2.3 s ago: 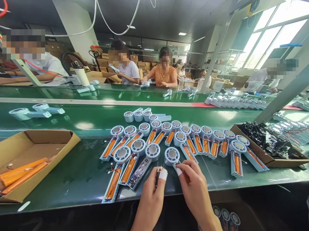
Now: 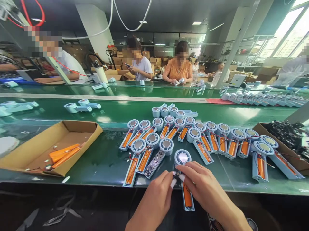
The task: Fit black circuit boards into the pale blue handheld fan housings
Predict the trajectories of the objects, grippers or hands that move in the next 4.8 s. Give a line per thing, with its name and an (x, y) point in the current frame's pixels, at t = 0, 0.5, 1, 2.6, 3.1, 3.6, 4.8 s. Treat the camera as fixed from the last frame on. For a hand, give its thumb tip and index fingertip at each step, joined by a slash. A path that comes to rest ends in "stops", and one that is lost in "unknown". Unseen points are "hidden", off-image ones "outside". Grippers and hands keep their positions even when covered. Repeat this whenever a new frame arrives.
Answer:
pale blue handheld fan housing: (185, 176) (183, 174) (182, 174) hidden hidden (180, 181) (181, 175)
black circuit board: (173, 176) (167, 172) hidden hidden hidden hidden (172, 174)
left hand: (169, 180)/(178, 181) (167, 177)/(170, 166) (167, 180)/(177, 167) unknown
right hand: (183, 173)/(175, 170) (195, 170)/(188, 162) (194, 185)/(179, 189) unknown

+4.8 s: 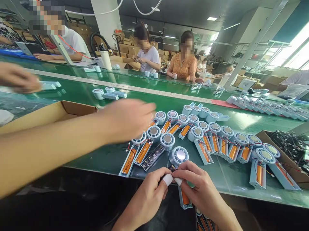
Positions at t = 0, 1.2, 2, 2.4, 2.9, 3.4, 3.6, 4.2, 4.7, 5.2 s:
pale blue handheld fan housing: (182, 172) (181, 166) (184, 172) (182, 175) (181, 176) (181, 177) (181, 177) (181, 176) (179, 177) (177, 178)
black circuit board: (171, 170) (173, 173) hidden hidden (164, 177) (162, 175) (163, 175) (166, 175) (162, 178) hidden
left hand: (171, 174)/(173, 183) (168, 182)/(176, 170) (171, 175)/(177, 168) (159, 183)/(176, 167) (154, 189)/(176, 173) (157, 184)/(176, 172) (159, 184)/(175, 169) (158, 183)/(169, 169) (162, 180)/(168, 171) (163, 181)/(171, 175)
right hand: (179, 178)/(170, 179) (181, 173)/(178, 180) (184, 170)/(179, 168) (194, 177)/(186, 176) (180, 171)/(175, 169) (181, 171)/(173, 170) (180, 173)/(174, 176) (181, 175)/(176, 178) (180, 173)/(174, 173) (178, 172)/(171, 170)

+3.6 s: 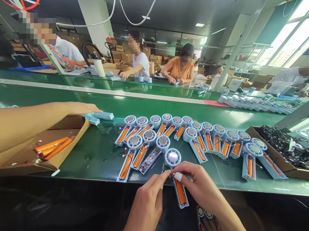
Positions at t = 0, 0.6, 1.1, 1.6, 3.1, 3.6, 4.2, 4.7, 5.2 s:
pale blue handheld fan housing: (177, 176) (178, 176) (175, 177) (174, 178) (172, 182) (168, 180) (168, 176) (170, 181) (171, 177)
black circuit board: (161, 177) (163, 176) (159, 180) hidden (184, 203) (183, 185) (184, 202) (178, 189) (178, 186)
left hand: (156, 186)/(171, 170) (156, 185)/(165, 171) (160, 181)/(165, 172) (160, 182)/(168, 176) (173, 177)/(177, 188) (172, 178)/(170, 168) (168, 177)/(167, 168) (166, 175)/(172, 168) unknown
right hand: (176, 173)/(171, 176) (177, 175)/(172, 178) (176, 173)/(170, 174) (174, 173)/(168, 171) (173, 209)/(166, 203) (178, 183)/(178, 171) (181, 200)/(181, 206) (178, 183)/(181, 210) (178, 187)/(176, 195)

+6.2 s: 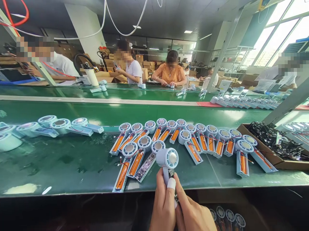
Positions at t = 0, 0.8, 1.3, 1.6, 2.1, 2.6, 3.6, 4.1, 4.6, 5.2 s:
pale blue handheld fan housing: (168, 173) (173, 174) (182, 160) stops
black circuit board: (173, 184) (175, 185) (184, 167) (185, 167) (184, 167) (184, 169) (183, 166) (184, 168) stops
pale blue fan with circuit board: (149, 161) (149, 161) (151, 159) (153, 162) stops
right hand: (179, 204)/(176, 175) (176, 203)/(175, 174) (189, 182)/(188, 168) (189, 178)/(186, 164) (185, 179)/(182, 166) (184, 180)/(183, 165) (182, 179)/(183, 159) (182, 180)/(183, 161) (183, 177)/(181, 161) (182, 175)/(181, 162)

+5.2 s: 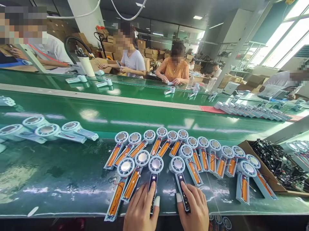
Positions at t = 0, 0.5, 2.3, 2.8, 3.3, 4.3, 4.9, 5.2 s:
pale blue handheld fan housing: (181, 181) (183, 183) (207, 123) stops
black circuit board: (183, 191) (185, 192) (209, 127) stops
pale blue fan with circuit board: (154, 181) (155, 185) (201, 125) stops
black circuit board: hidden hidden hidden hidden hidden (174, 186) (149, 199) (140, 195)
pale blue handheld fan housing: (135, 175) (135, 175) (135, 175) (135, 175) (135, 175) (147, 175) (156, 173) (161, 182)
pale blue handheld fan housing: (119, 188) (119, 188) (119, 188) (119, 188) (122, 181) (122, 191) stops
right hand: (182, 197)/(181, 184) (182, 196)/(181, 184) (214, 125)/(217, 122) (269, 150)/(274, 150) unknown

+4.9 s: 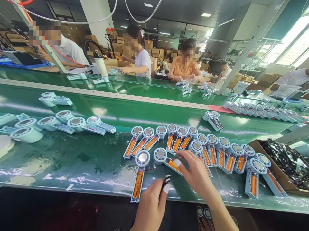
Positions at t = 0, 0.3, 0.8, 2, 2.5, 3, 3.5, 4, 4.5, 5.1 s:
black circuit board: (165, 183) (156, 180) (158, 178) (165, 185) (162, 185) (160, 179) (164, 183) stops
pale blue handheld fan housing: (170, 162) (173, 171) (177, 181) (175, 183) (174, 180) (175, 181) (175, 180) (174, 182) (171, 183) (173, 187)
left hand: (164, 186)/(170, 185) (159, 179)/(162, 169) (164, 175)/(165, 167) (170, 181)/(173, 183) (173, 183)/(173, 185) (171, 180)/(169, 188) (164, 184)/(166, 192) (163, 189)/(169, 188) (159, 189)/(168, 191) (161, 188)/(172, 183)
right hand: (177, 165)/(173, 159) (179, 182)/(175, 169) (182, 179)/(172, 175) (178, 179)/(175, 179) (178, 183)/(171, 180) (176, 184)/(169, 182) (178, 182)/(171, 183) (176, 185)/(170, 188) (174, 183)/(165, 180) (181, 193)/(176, 192)

